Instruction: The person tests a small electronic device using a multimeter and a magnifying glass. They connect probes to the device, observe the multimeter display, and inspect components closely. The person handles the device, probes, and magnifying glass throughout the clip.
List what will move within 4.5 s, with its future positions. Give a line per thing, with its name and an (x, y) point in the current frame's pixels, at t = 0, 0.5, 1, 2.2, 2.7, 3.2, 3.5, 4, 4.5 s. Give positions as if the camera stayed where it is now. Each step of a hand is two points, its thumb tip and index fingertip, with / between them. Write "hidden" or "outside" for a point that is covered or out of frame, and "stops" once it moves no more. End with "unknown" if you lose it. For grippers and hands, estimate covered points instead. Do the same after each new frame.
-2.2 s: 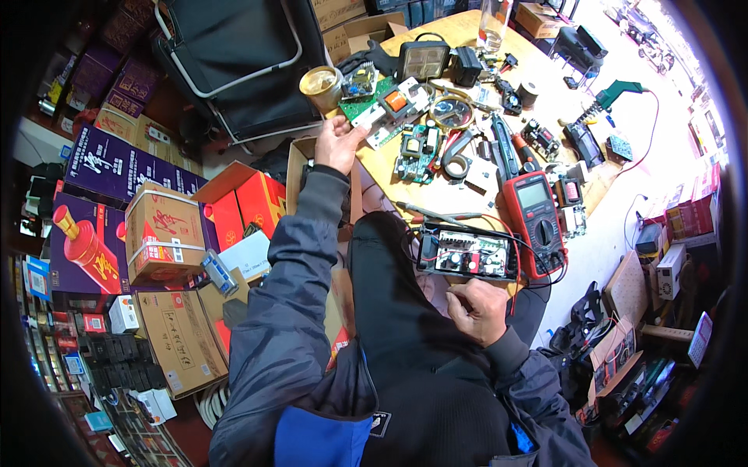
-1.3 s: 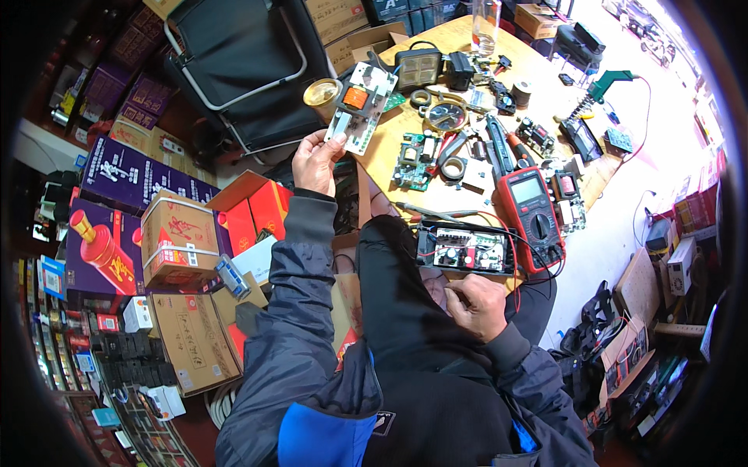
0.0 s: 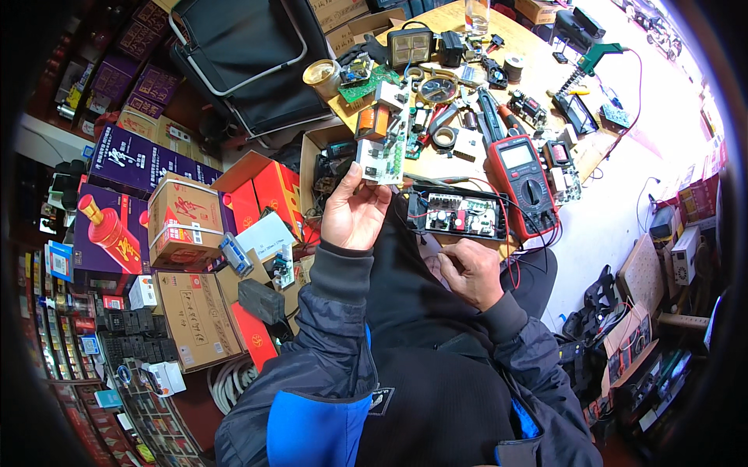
white circuit board with orange transformer: (383, 132) (372, 134) (354, 136) (421, 145) (517, 198) (510, 207) (509, 205) (497, 214) (391, 144)
left hand: (350, 165)/(373, 155) (344, 167)/(353, 167) (330, 175)/(343, 169) (403, 196)/(389, 181) (486, 256)/(463, 220) (482, 256)/(463, 221) (473, 252)/(463, 221) (441, 238)/(449, 217) (332, 171)/(350, 167)
right hand: (444, 257)/(446, 256) (443, 258)/(446, 255) (445, 258)/(447, 254) (458, 249)/(454, 245) (516, 230)/(503, 221) (511, 238)/(506, 227) (511, 238)/(508, 234) (489, 248)/(492, 240) (549, 244)/(547, 237)

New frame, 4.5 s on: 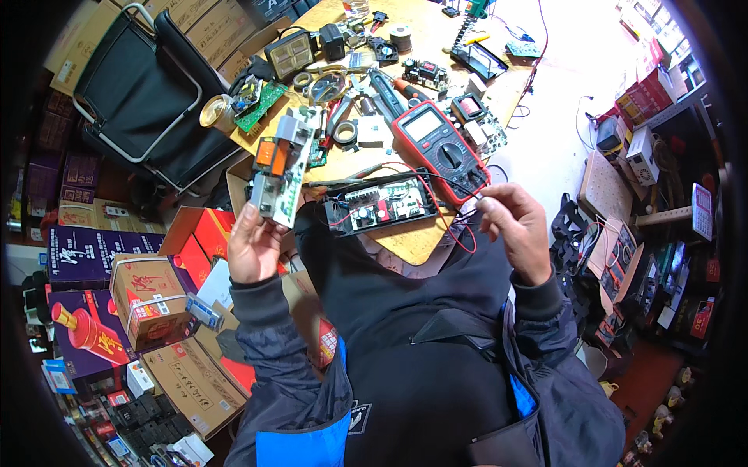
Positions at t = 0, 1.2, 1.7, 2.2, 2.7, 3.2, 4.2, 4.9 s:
white circuit board with orange transformer: (284, 163) (324, 123) stops
red-tipped multimeter probe: (356, 175) (356, 175) (356, 175) (356, 175) (356, 175) (356, 175) (334, 234) (360, 222)
black-tipped multimeter probe: (327, 183) (327, 183) (327, 183) (327, 183) (327, 183) (327, 183) (339, 223) (346, 212)
left hand: (245, 207)/(263, 196) (263, 148)/(265, 143) (467, 234)/(451, 186) (466, 236)/(451, 191) (440, 302)/(439, 288) (443, 300)/(444, 287) (288, 198)/(338, 186) (343, 228)/(371, 233)
right hand: (485, 203)/(481, 196) (460, 160)/(462, 150) (462, 158)/(444, 150) (465, 156)/(441, 152) (507, 225)/(503, 221) (441, 249)/(467, 230) (397, 315)/(391, 303) (349, 219)/(341, 225)

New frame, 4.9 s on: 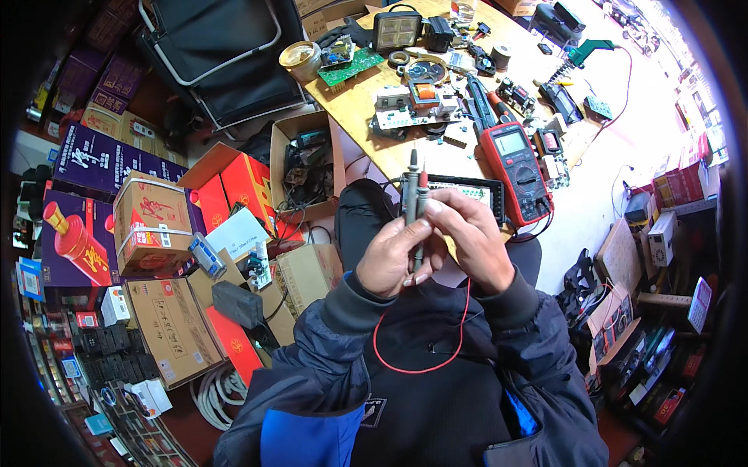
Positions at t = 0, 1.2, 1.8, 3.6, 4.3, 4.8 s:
red-tipped multimeter probe: (422, 212) (400, 135) stops
black-tipped multimeter probe: (411, 198) (375, 138) stops
left hand: (423, 212)/(444, 226) (375, 146)/(377, 153) stops
right hand: (434, 206)/(417, 209) (403, 141)/(407, 122) stops

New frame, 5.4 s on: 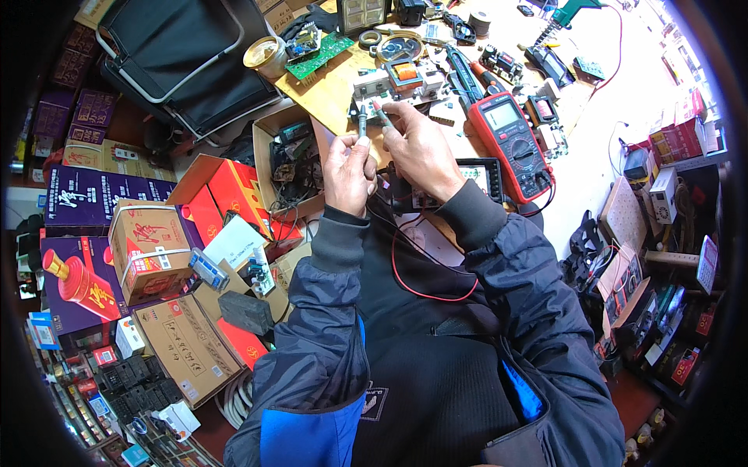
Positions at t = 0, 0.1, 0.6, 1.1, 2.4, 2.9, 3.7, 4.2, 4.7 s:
white circuit board with orange transformer: (399, 84) (399, 84) (399, 84) (399, 84) (399, 88) (414, 91) stops
red-tipped multimeter probe: (385, 119) (386, 118) (393, 116) (400, 114) (497, 240) stops
left hand: (362, 136)/(364, 140) (361, 137)/(363, 140) (361, 137)/(364, 139) (357, 142)/(360, 146) (356, 98)/(345, 79) (365, 115)/(369, 94) (367, 119)/(366, 101) stops

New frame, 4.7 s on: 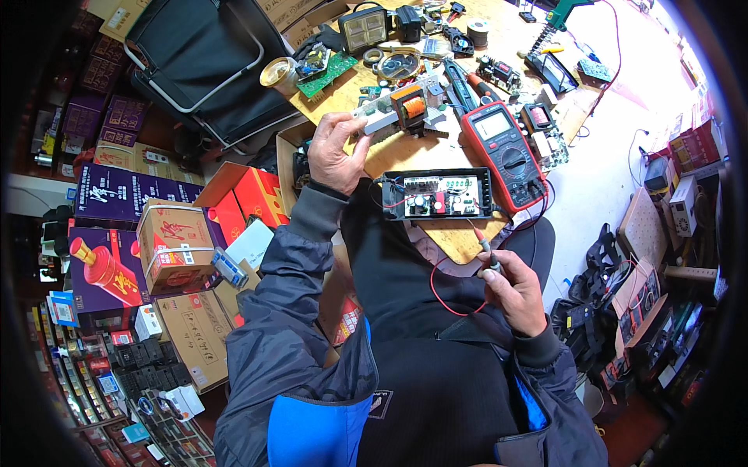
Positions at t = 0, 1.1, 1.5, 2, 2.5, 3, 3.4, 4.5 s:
white circuit board with orange transformer: (401, 111) (393, 120) (396, 119) (400, 121) (398, 118) (404, 121) (400, 125) (421, 113)
red-tipped multimeter probe: (487, 249) (439, 240) stops
gold-rimmed magnifying glass: (399, 64) (399, 64) (399, 64) (399, 64) (399, 64) (399, 64) (404, 65) (412, 47)
left hand: (368, 138)/(364, 122) (377, 146)/(367, 132) (374, 149)/(362, 135) (371, 143)/(366, 149) (370, 134)/(368, 130) (382, 145)/(374, 133) (383, 144)/(377, 133) (393, 124)/(388, 113)
right hand: (486, 273)/(481, 260) (465, 249)/(462, 233) (483, 231)/(488, 215) (530, 182)/(532, 171) (550, 134)/(552, 130) (402, 69)/(427, 72) (394, 97)/(407, 92) (438, 88)/(431, 92)

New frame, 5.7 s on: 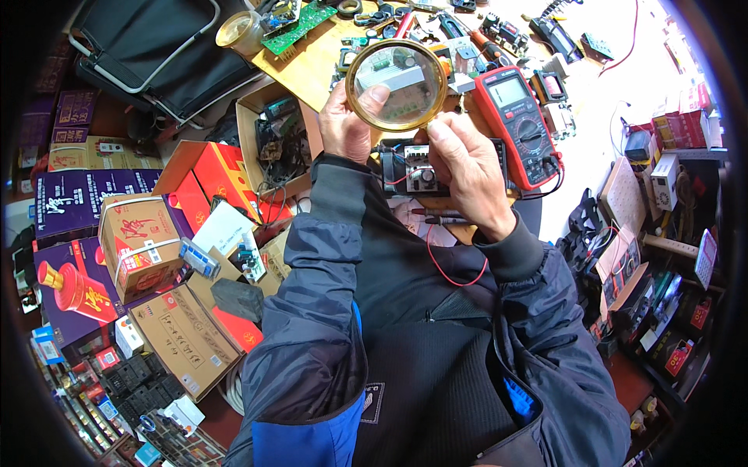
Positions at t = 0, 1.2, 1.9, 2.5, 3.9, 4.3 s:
gold-rimmed magnifying glass: (396, 85) (405, 93) (411, 93) (414, 94) (401, 85) (398, 81)
left hand: (384, 87)/(376, 68) (387, 89)/(371, 63) (386, 95)/(372, 68) (387, 103)/(367, 67) stops
right hand: (433, 126)/(418, 143) (450, 144)/(425, 157) (454, 147)/(432, 160) (460, 151)/(434, 166) (441, 133)/(421, 152) (430, 126)/(418, 145)

